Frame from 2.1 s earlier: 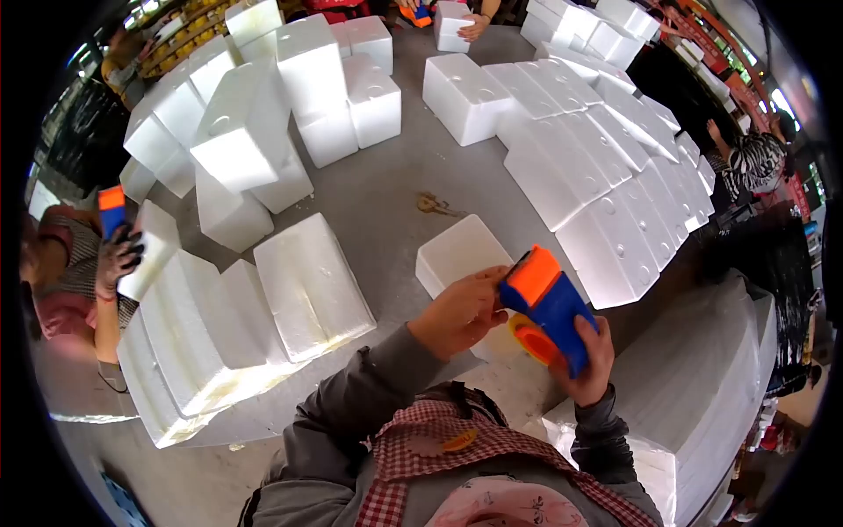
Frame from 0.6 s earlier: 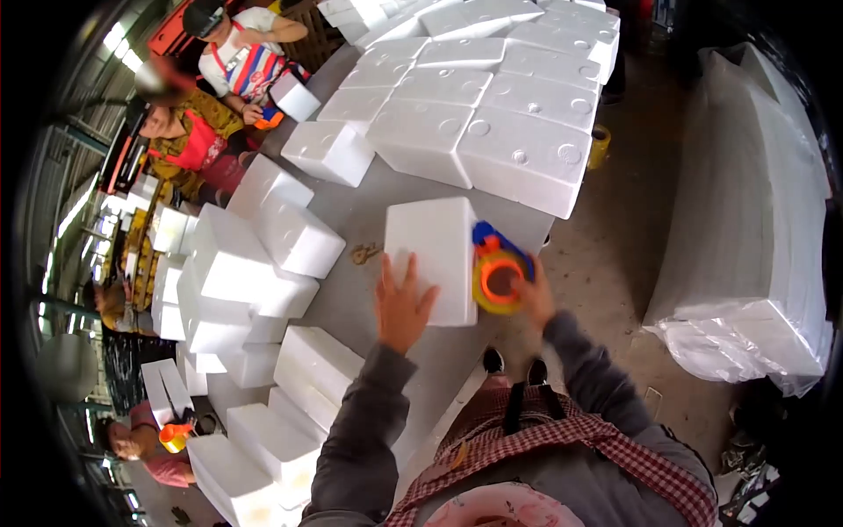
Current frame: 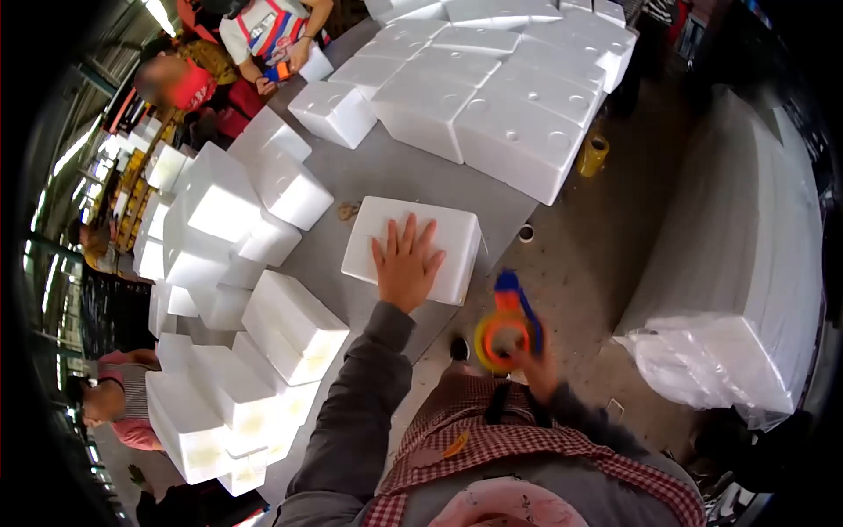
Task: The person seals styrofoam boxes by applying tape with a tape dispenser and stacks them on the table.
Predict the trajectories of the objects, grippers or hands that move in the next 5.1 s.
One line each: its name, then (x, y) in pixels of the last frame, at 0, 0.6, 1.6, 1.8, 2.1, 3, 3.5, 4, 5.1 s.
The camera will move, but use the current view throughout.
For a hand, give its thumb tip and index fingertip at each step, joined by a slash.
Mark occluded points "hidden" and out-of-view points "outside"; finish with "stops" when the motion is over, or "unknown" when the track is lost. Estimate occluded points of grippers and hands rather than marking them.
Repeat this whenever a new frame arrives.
blue and orange tape dispenser: (508, 325) (409, 270) (485, 215) (464, 282) (488, 273) (464, 195) (423, 243) (603, 153) (408, 219)
white styrofoam box: (411, 250) (371, 238) (401, 203) (409, 213) (405, 218) (401, 237) (251, 340) stops
white styrofoam box: (519, 144) (519, 144) (519, 144) (519, 144) (519, 144) (519, 144) (519, 144) (525, 145) (379, 238)
left hand: (442, 256)/(433, 225) (365, 248)/(384, 245) (373, 198)/(353, 176) (384, 213)/(355, 200) (419, 240)/(403, 212) (348, 254)/(331, 254) (276, 217)/(261, 196) (483, 129)/(458, 140) (329, 218)/(338, 212)
right hand: (509, 351)/(523, 317) (444, 304)/(413, 274) (502, 247)/(508, 214) (472, 281)/(490, 250) (491, 293)/(500, 263) (496, 211)/(471, 197) (445, 248)/(417, 239) (608, 168)/(594, 155) (461, 246)/(416, 203)

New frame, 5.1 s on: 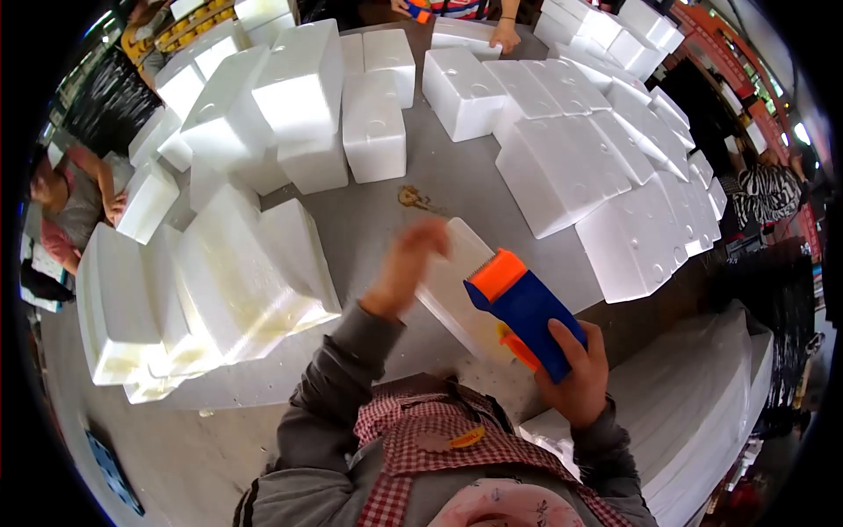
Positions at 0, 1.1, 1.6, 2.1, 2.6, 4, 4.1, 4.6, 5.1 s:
blue and orange tape dispenser: (524, 314) (545, 338) (502, 394) (476, 402) (523, 337) (537, 332) (548, 365) (559, 303) (528, 315)
white styrofoam box: (468, 290) (522, 254) (499, 283) (486, 288) (479, 265) (483, 285) (485, 286) (515, 245) (504, 261)
left hand: (431, 230)/(442, 229) (520, 226)/(536, 212) (494, 316)/(487, 280) (511, 301)/(519, 274) (492, 286)/(511, 298) (460, 274)/(463, 246) (458, 274)/(459, 244) (502, 218)/(498, 184) (506, 294)/(511, 258)
right hand: (546, 365)/(553, 320) (538, 357)/(554, 344) (515, 392)/(532, 377) (480, 426)/(501, 388) (529, 382)/(538, 354) (552, 365)/(551, 330) (550, 390)/(557, 362) (558, 334)/(576, 305) (529, 339)/(546, 316)

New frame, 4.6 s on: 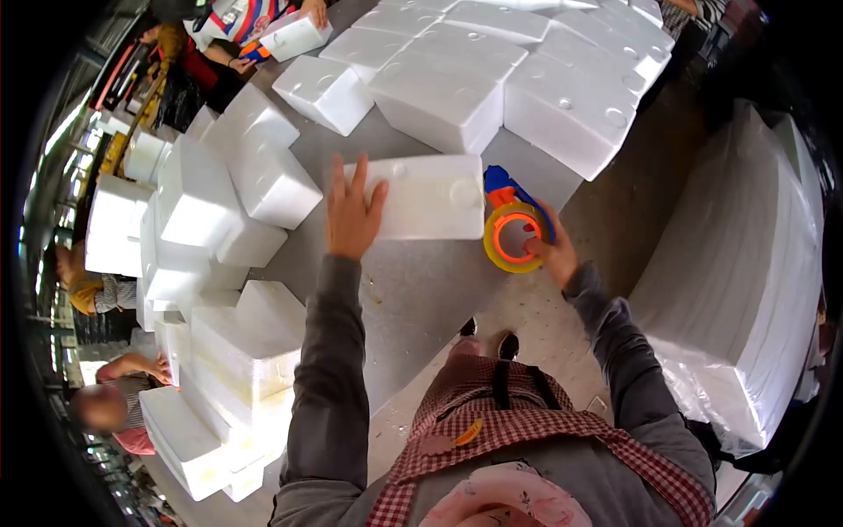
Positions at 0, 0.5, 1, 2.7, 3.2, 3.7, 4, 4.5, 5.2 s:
blue and orange tape dispenser: (514, 221) (488, 253) (507, 379) (338, 278) (171, 280) (239, 334) (258, 323) (451, 268) (502, 149)
white styrofoam box: (421, 198) (416, 221) (403, 256) (263, 298) (189, 375) stops
white styrofoam box: (437, 99) (437, 99) (437, 99) (437, 99) (437, 99) (437, 99) (437, 99) (437, 99) (422, 143)
left hand: (380, 188)/(357, 161) (428, 255)/(407, 220) (432, 243)/(409, 212) (297, 410)/(260, 365) (270, 477)/(264, 466) (247, 485)/(252, 485) (249, 480)/(251, 480) (372, 337)/(372, 321) (368, 147)/(362, 150)
right hand: (532, 255)/(535, 211) (503, 277)/(512, 241) (520, 379)/(521, 336) (407, 324)/(338, 282) (193, 289)/(169, 272) (247, 339)/(235, 331) (278, 323)/(262, 323) (470, 292)/(455, 278) (520, 174)/(491, 162)

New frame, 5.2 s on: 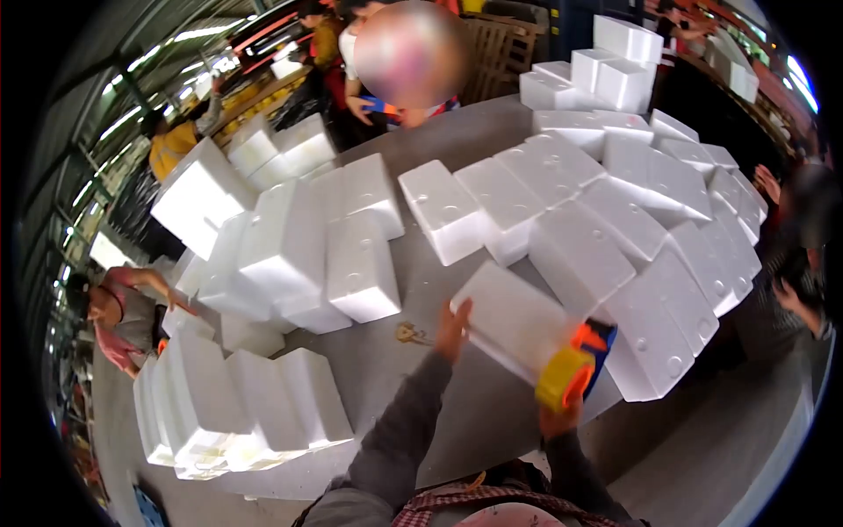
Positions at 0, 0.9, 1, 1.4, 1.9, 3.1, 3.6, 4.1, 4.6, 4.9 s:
blue and orange tape dispenser: (576, 365) (469, 445) (466, 431) (474, 421) (558, 433) (460, 507) outside (458, 515) (426, 458) (500, 496)
white styrofoam box: (514, 319) (472, 384) (472, 384) (472, 384) (472, 384) (446, 409) (433, 425) (427, 424) (427, 424) (443, 433)
left hand: (468, 307)/(460, 298) (413, 388)/(425, 393) (393, 355)/(399, 362) (405, 378)/(400, 351) (426, 402)/(419, 370) (437, 453)/(433, 425) (463, 449)/(474, 434) (412, 481)/(426, 494) (390, 369)/(391, 357) (404, 419)/(406, 388)
right hand: (578, 394)/(562, 371) (499, 486)/(484, 460) (501, 471)/(477, 441) (512, 444)/(484, 414) (557, 453)/(575, 436) (467, 513)/(495, 499) outside/(462, 524) outside (451, 487)/(428, 454) (517, 521)/(507, 498)

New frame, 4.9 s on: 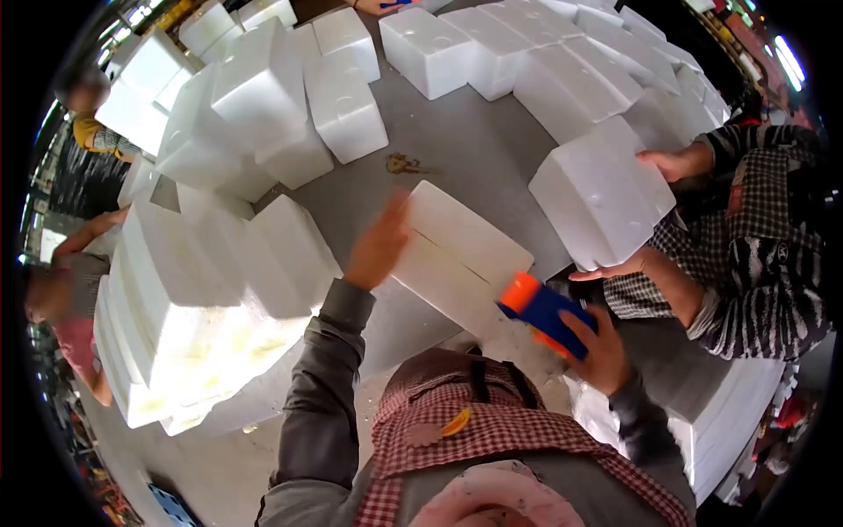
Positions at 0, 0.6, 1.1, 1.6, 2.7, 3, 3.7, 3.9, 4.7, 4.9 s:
blue and orange tape dispenser: (547, 316) (499, 320) (496, 369) (481, 393) (463, 207) (400, 236) (371, 180) (360, 182) (453, 185) (418, 191)
white styrofoam box: (461, 260) (432, 224) (462, 270) (450, 279) (332, 241) (320, 202) (312, 220) (307, 224) (353, 235) (341, 227)
left hand: (421, 243)/(417, 209) (405, 212)/(393, 185) (470, 295)/(453, 265) (481, 280)/(478, 246) (300, 254)/(248, 233) (255, 387)/(233, 369) (162, 435)/(161, 412) (166, 435)/(167, 420) (371, 350)/(357, 320) (381, 319)/(362, 289)
right hand: (566, 348)/(560, 312) (506, 328)/(522, 297) (511, 375)/(527, 345) (496, 418)/(499, 377) (437, 244)/(403, 235) (390, 229)/(361, 231) (386, 208)/(361, 200) (378, 204)/(354, 197) (412, 201)/(387, 194) (422, 201)/(400, 194)

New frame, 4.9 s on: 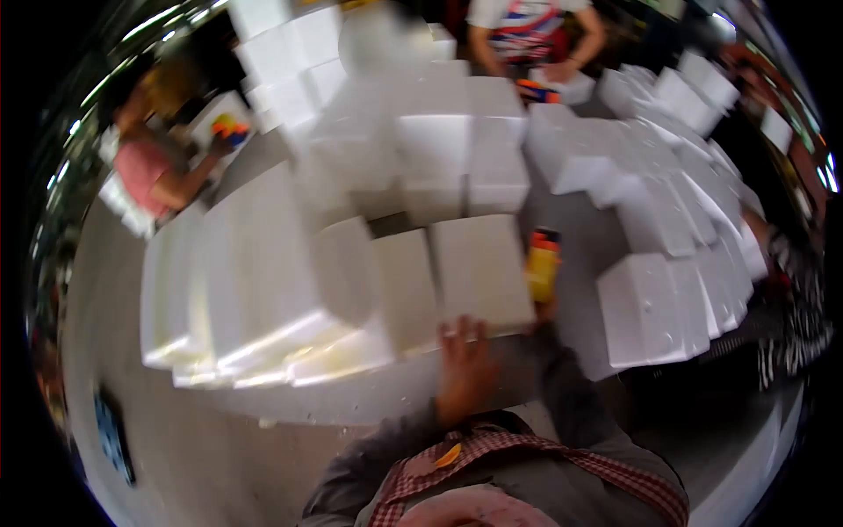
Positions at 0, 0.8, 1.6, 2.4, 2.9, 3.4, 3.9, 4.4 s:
blue and orange tape dispenser: (543, 266) (657, 367) (691, 367) (670, 351) (634, 395) (638, 343) (633, 331) (630, 375)
white styrofoam box: (640, 311) (645, 305) (692, 313) (692, 313) (636, 330) (645, 305) (651, 327) (647, 335)
left hand: (501, 365)/(499, 334) (623, 290)/(619, 268) (690, 321)/(692, 337) (598, 280)/(598, 267) (570, 293)/(572, 283) (608, 283)/(614, 257) (611, 330)/(619, 301) (635, 339)/(641, 315)
right hand: (544, 276)/(526, 264) (649, 393)/(642, 374) (686, 401)/(711, 371) (674, 383)/(683, 348) (619, 417)/(649, 405) (641, 363)/(648, 346) (638, 346)/(647, 331) (626, 400)/(636, 389)

